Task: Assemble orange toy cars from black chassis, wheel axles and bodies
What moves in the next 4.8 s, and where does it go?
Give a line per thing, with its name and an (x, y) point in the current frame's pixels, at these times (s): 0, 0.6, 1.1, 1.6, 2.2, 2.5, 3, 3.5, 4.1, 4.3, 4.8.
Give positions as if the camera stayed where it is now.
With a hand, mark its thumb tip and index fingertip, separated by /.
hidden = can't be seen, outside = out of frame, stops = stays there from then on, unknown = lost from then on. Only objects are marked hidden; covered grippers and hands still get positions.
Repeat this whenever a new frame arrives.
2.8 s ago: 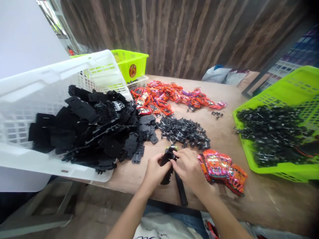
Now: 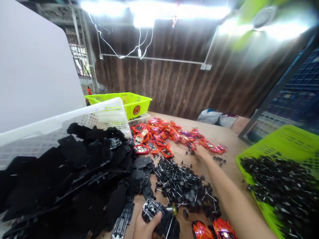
black car chassis: (160, 218) (166, 223) outside hidden hidden hidden hidden hidden hidden hidden outside
orange car body: hidden (202, 158) (184, 232) outside outside outside outside outside outside outside outside
left hand: (161, 211)/(155, 204) (167, 216)/(157, 206) (170, 238)/(165, 214) outside/(170, 235) outside outside outside outside outside outside outside
right hand: (193, 148)/(195, 145) (199, 162)/(204, 155) outside/(185, 220) outside/(179, 236) outside outside outside outside outside outside outside

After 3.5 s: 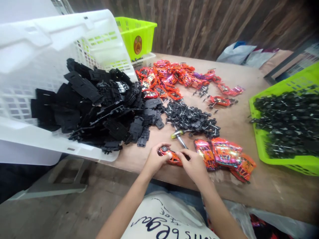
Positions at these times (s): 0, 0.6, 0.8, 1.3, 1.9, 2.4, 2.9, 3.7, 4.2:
black car chassis: hidden hidden hidden (170, 162) (168, 156) (169, 157) (167, 153) (163, 151) (168, 154)
orange car body: (171, 157) (172, 158) (172, 158) (170, 156) (168, 152) (168, 164) (167, 160) (163, 152) (165, 144)
small mallet with black handle: (184, 147) (184, 147) (184, 147) (184, 147) (184, 147) (190, 154) (199, 176) (196, 173) (196, 173)
left hand: (172, 156)/(171, 146) (173, 158)/(170, 153) (172, 159)/(172, 154) (166, 161)/(165, 149) (168, 155)/(169, 152) (166, 150)/(164, 149) (164, 152)/(162, 146) (168, 152)/(161, 141) (170, 154)/(163, 135)
right hand: (179, 152)/(176, 155) (180, 161)/(175, 157) (179, 161)/(174, 155) (178, 151)/(174, 152) (175, 154)/(172, 155) (184, 151)/(188, 153) (202, 188)/(195, 183) (170, 160)/(168, 152) (173, 164)/(174, 156)

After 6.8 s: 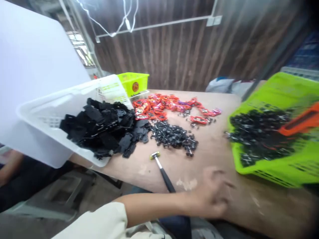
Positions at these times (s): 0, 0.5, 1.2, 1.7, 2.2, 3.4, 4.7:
black car chassis: hidden (130, 148) (148, 157) (151, 159) (150, 161) (163, 163) (157, 149)
wheel axle: hidden hidden hidden hidden (221, 143) (175, 155) (152, 144)
left hand: (207, 185)/(213, 172) (128, 141)/(125, 132) (143, 160)/(147, 160) (152, 157)/(153, 149) (153, 156)/(153, 155) (166, 161)/(167, 160) (158, 145)/(155, 144)
right hand: (202, 194)/(205, 186) (172, 177)/(169, 170) (216, 127)/(217, 127) (215, 152)/(212, 149) (226, 153)/(225, 149) (179, 156)/(182, 152) (171, 153)/(170, 153)

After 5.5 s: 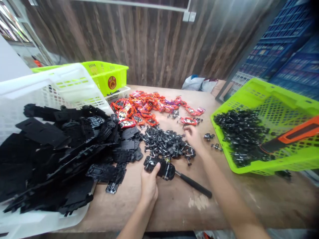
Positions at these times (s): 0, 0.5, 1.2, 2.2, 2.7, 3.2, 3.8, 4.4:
black car chassis: (159, 168) (159, 175) (172, 182) hidden hidden hidden (163, 199) (166, 206)
orange car body: (188, 121) (199, 137) (216, 163) (174, 187) (160, 190) (161, 198) (162, 193) (164, 197)
wheel axle: (151, 163) (151, 165) (167, 170) hidden hidden hidden hidden hidden
wheel axle: (167, 171) (164, 181) (176, 192) hidden hidden hidden hidden hidden
left hand: (160, 163)/(154, 160) (159, 168)/(154, 163) (170, 178)/(165, 167) (178, 190)/(171, 174) (157, 191)/(151, 174) (159, 192)/(156, 191) (162, 201)/(159, 185) (171, 202)/(165, 199)

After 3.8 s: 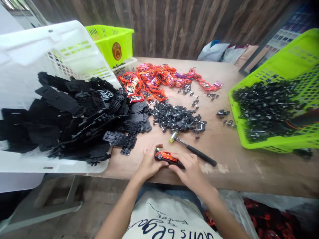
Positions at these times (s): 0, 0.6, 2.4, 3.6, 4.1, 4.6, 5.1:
black car chassis: (168, 161) (172, 166) (176, 147) hidden hidden hidden hidden
orange car body: (167, 157) (170, 160) (173, 141) (226, 146) (222, 147) stops
black car chassis: hidden hidden hidden (133, 139) (155, 146) stops
left hand: (167, 163)/(165, 151) (176, 162)/(170, 161) (179, 147)/(171, 131) (136, 124)/(136, 116) (147, 153)/(161, 146) stops
right hand: (173, 162)/(171, 155) (182, 149)/(178, 156) (180, 159)/(178, 153) (223, 155)/(221, 150) (198, 129)/(195, 128) stops

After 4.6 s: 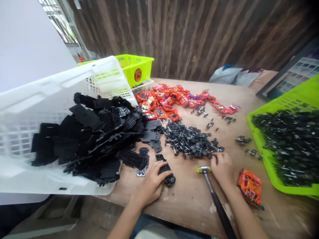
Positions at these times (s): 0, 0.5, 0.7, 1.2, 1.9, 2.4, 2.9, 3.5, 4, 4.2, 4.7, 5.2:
black car chassis: (165, 170) (165, 170) (165, 170) (165, 171) (173, 179) (177, 190) (175, 191) (175, 188) (169, 185) (167, 181) (162, 178) (179, 144)
wheel axle: (243, 140) (243, 140) (243, 140) (241, 139) (214, 162) (182, 173) (179, 175) (179, 172) (176, 169) (173, 167) (165, 162) (169, 140)
left hand: (160, 180)/(172, 173) (160, 180)/(173, 173) (160, 180)/(173, 173) (159, 180)/(170, 178) (170, 181)/(171, 166) (180, 187)/(178, 176) (177, 186)/(177, 180) (179, 187)/(178, 181) (174, 182)/(170, 176) (171, 178)/(168, 172) (165, 172)/(162, 158) (177, 141)/(167, 136)
right hand: (214, 158)/(212, 157) (214, 158)/(213, 157) (214, 158)/(213, 157) (236, 140)/(240, 140) (209, 162)/(212, 156) (181, 180)/(183, 173) (181, 183)/(179, 175) (184, 179)/(182, 172) (177, 176)/(174, 166) (173, 174)/(171, 163) unknown

